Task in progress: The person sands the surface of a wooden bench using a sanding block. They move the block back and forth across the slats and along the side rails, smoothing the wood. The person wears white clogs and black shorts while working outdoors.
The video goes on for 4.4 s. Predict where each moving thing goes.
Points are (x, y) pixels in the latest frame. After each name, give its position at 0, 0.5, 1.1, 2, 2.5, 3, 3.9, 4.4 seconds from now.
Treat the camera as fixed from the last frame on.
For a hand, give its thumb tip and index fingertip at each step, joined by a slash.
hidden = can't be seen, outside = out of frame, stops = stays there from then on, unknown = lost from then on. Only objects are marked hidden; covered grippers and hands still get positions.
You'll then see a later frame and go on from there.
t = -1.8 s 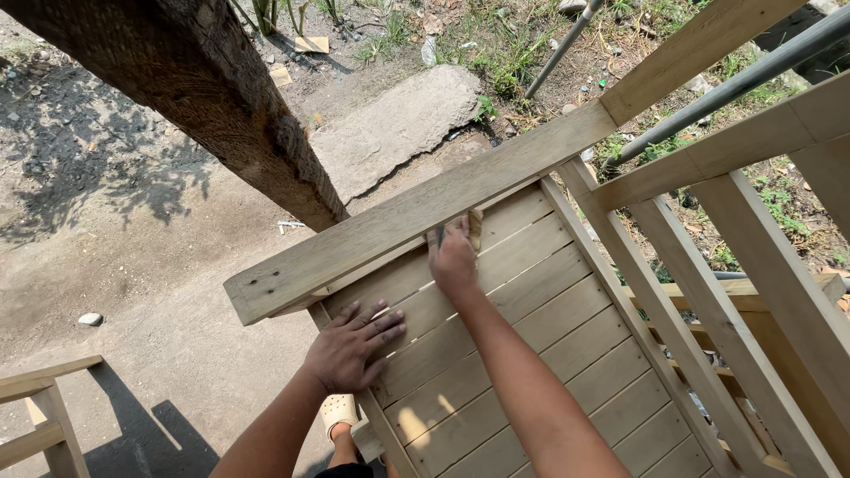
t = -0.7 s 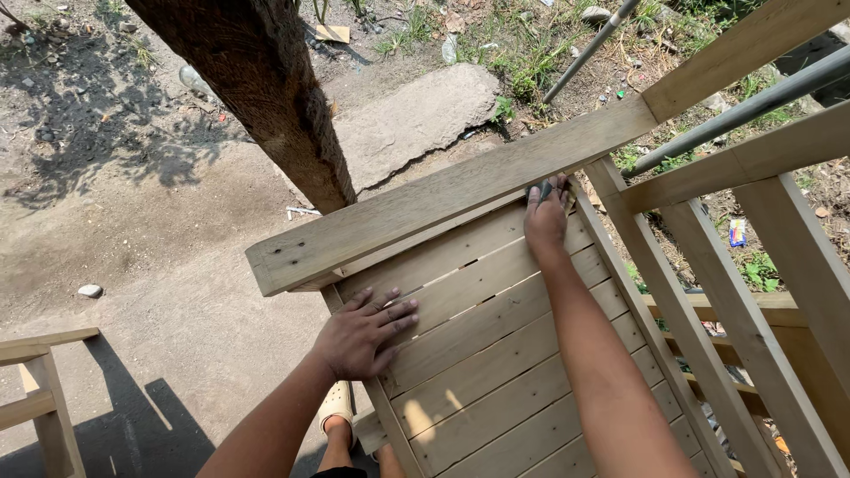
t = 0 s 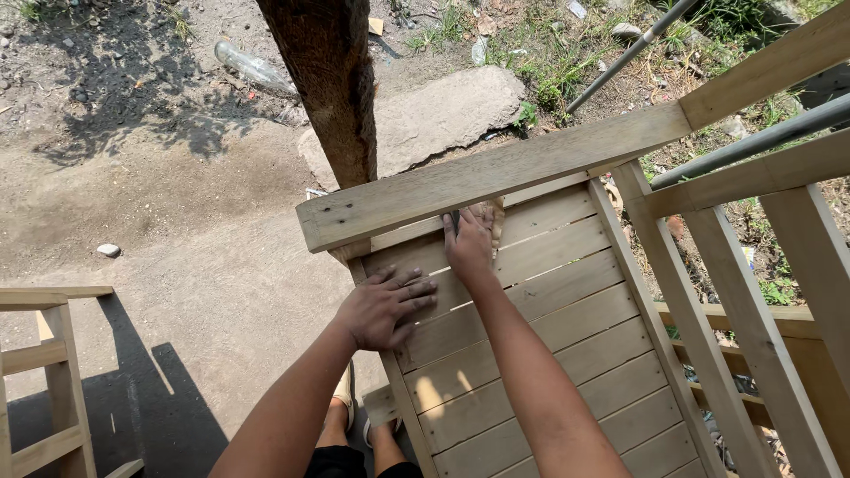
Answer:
black sandpaper sheet: (457, 219) (407, 243) (386, 246) (392, 250) (386, 261) (387, 282) (413, 285) (425, 315)
left hand: (413, 327)/(434, 298) (421, 318)/(428, 295) (356, 170)/(365, 164) (374, 194)/(391, 176) (371, 201)/(386, 186) (388, 231)/(401, 210) (403, 239)/(417, 212) (405, 239)/(419, 210)
right hand: (446, 215)/(450, 207) (420, 233)/(405, 233) (400, 241)/(381, 230) (397, 238)/(368, 242) (396, 244)/(367, 251) (412, 268)/(388, 263) (424, 275)/(401, 260) (453, 337)/(447, 306)

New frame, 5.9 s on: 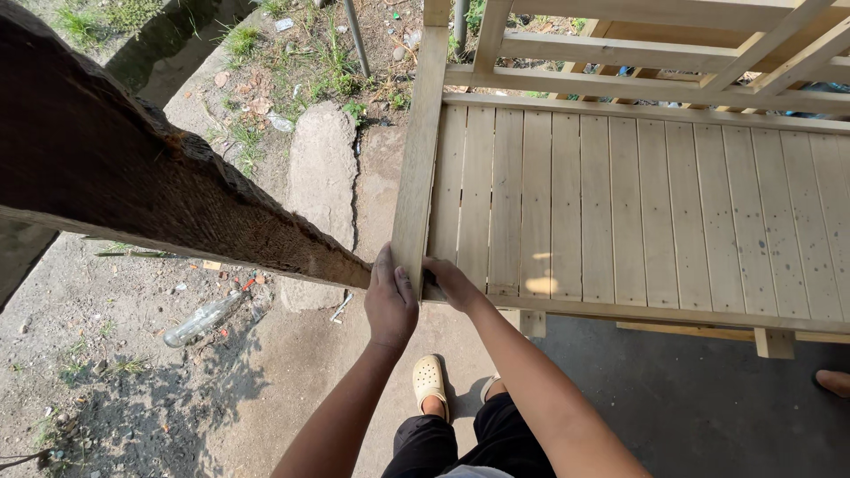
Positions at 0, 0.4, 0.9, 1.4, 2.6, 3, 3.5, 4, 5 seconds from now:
black sandpaper sheet: (430, 279) (431, 278) (434, 267) (429, 269) (436, 261) (434, 264) (430, 293) (420, 322) (443, 264)
left hand: (399, 270)/(384, 245) (400, 266)/(385, 241) (402, 264)/(387, 240) (404, 258)/(389, 235) (401, 257)/(388, 233) (401, 257)/(387, 233) (398, 255)/(385, 232) (400, 253)/(388, 228) (426, 220)/(413, 227)
right hand: (416, 258)/(402, 269) (422, 255)/(401, 256) (436, 252)/(409, 246) (435, 263)/(408, 253) (428, 259)/(407, 270) (428, 266)/(410, 282) (426, 277)/(408, 281) (416, 305)/(412, 323) (442, 261)/(424, 264)

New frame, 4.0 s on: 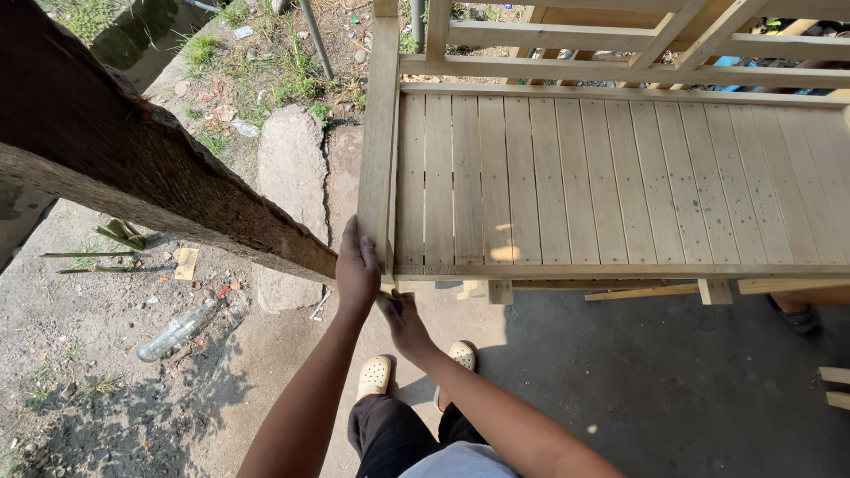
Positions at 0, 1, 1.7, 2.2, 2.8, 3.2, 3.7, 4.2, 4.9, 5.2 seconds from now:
black sandpaper sheet: (390, 301) (409, 246) (411, 275) (412, 253) (411, 282) (411, 270) (416, 249) (414, 241) (417, 260) (417, 259)
left hand: (365, 235)/(353, 213) (388, 203)/(377, 212) (393, 205)/(382, 215) (390, 206)/(380, 216) (392, 207)/(383, 213) (393, 207)/(382, 213) (393, 210)/(384, 218) stops
right hand: (385, 285)/(384, 305) (407, 242)/(391, 247) (412, 253)/(397, 268) (411, 251)/(394, 253) (412, 252)/(397, 273) (415, 249)/(400, 259) (415, 240)/(399, 238) (406, 224)/(390, 240) (430, 266)/(421, 258) (428, 263)/(418, 250)

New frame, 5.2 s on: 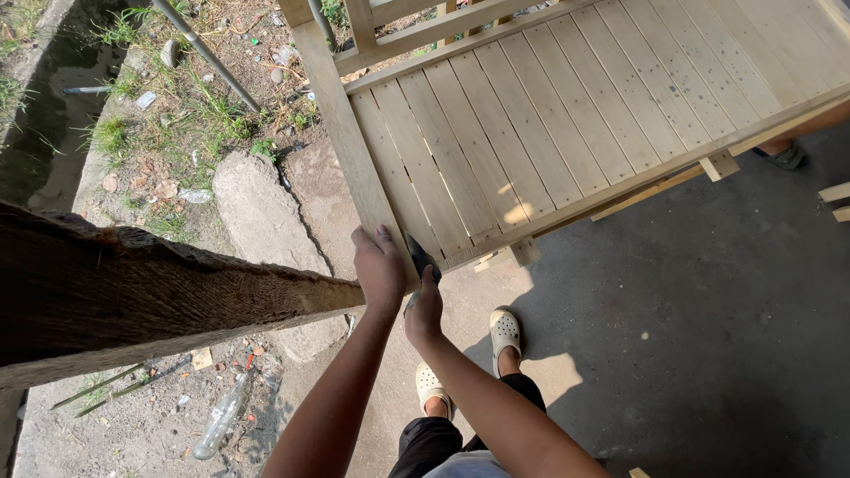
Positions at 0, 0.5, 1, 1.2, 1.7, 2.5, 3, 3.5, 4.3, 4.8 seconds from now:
black sandpaper sheet: (421, 260) (419, 265) (421, 266) (419, 266) (418, 258) (428, 257) (432, 277) (437, 289) (350, 290) (383, 277)
left hand: (380, 229)/(371, 231) (379, 229)/(369, 228) (379, 228)/(371, 228) (378, 229)/(370, 229) (378, 226)/(372, 228) (380, 213)/(378, 222) (379, 209)/(376, 219) (380, 209)/(376, 218) (345, 296)/(359, 296) (389, 263)/(407, 258)
right hand: (434, 260)/(418, 250) (433, 258)/(408, 265) (437, 257)/(409, 256) (431, 258)/(411, 250) (432, 255)/(411, 243) (436, 247)/(414, 253) (434, 243)/(417, 253) (448, 257)/(424, 262) (394, 211)/(396, 186) (399, 218)/(412, 193)

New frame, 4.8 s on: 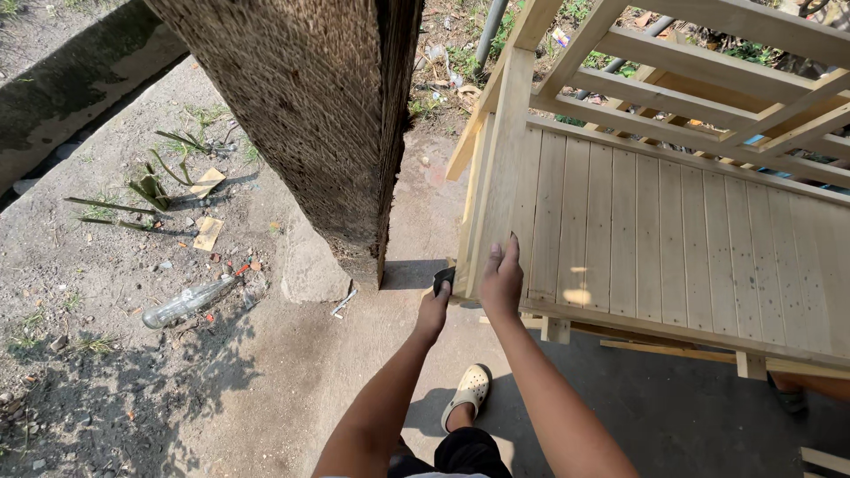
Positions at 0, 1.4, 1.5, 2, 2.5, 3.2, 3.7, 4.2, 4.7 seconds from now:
black sandpaper sheet: (444, 279) (459, 274) (455, 279) (455, 271) (445, 277) (460, 282) (451, 270) (465, 268) (461, 288)
left hand: (459, 271)/(470, 276) (457, 272)/(469, 281) (454, 275)/(461, 298) (455, 264)/(465, 275) (450, 266)/(457, 289) (455, 279)/(464, 274) (458, 276)/(472, 291) (464, 276)/(478, 297) (466, 283)/(477, 299)
right hand: (495, 242)/(514, 230) (501, 256)/(517, 244) (503, 254)/(518, 241) (501, 251)/(497, 253) (499, 252)/(497, 254) (499, 250)/(493, 256) (499, 246)/(493, 252) (500, 244)/(495, 252) (503, 237)/(498, 246)

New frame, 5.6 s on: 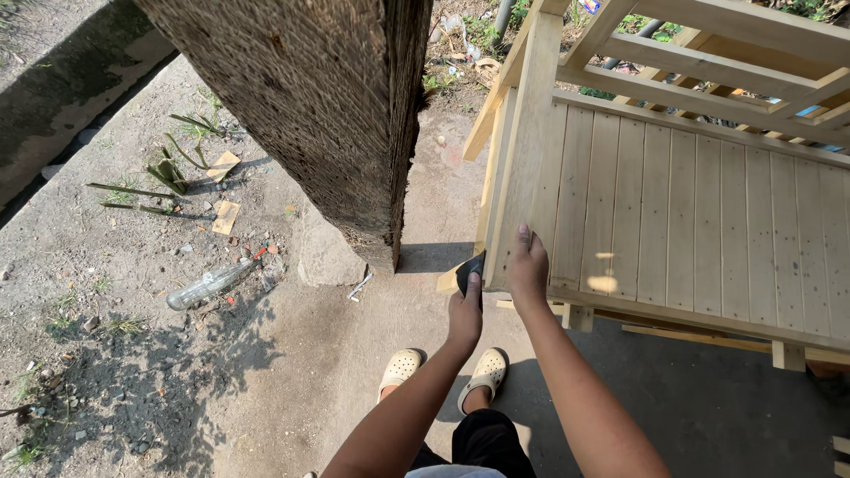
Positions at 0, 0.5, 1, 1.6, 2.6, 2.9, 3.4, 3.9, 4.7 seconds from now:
black sandpaper sheet: (470, 271) (457, 275) (460, 274) (466, 288) (453, 279) (462, 273) stops

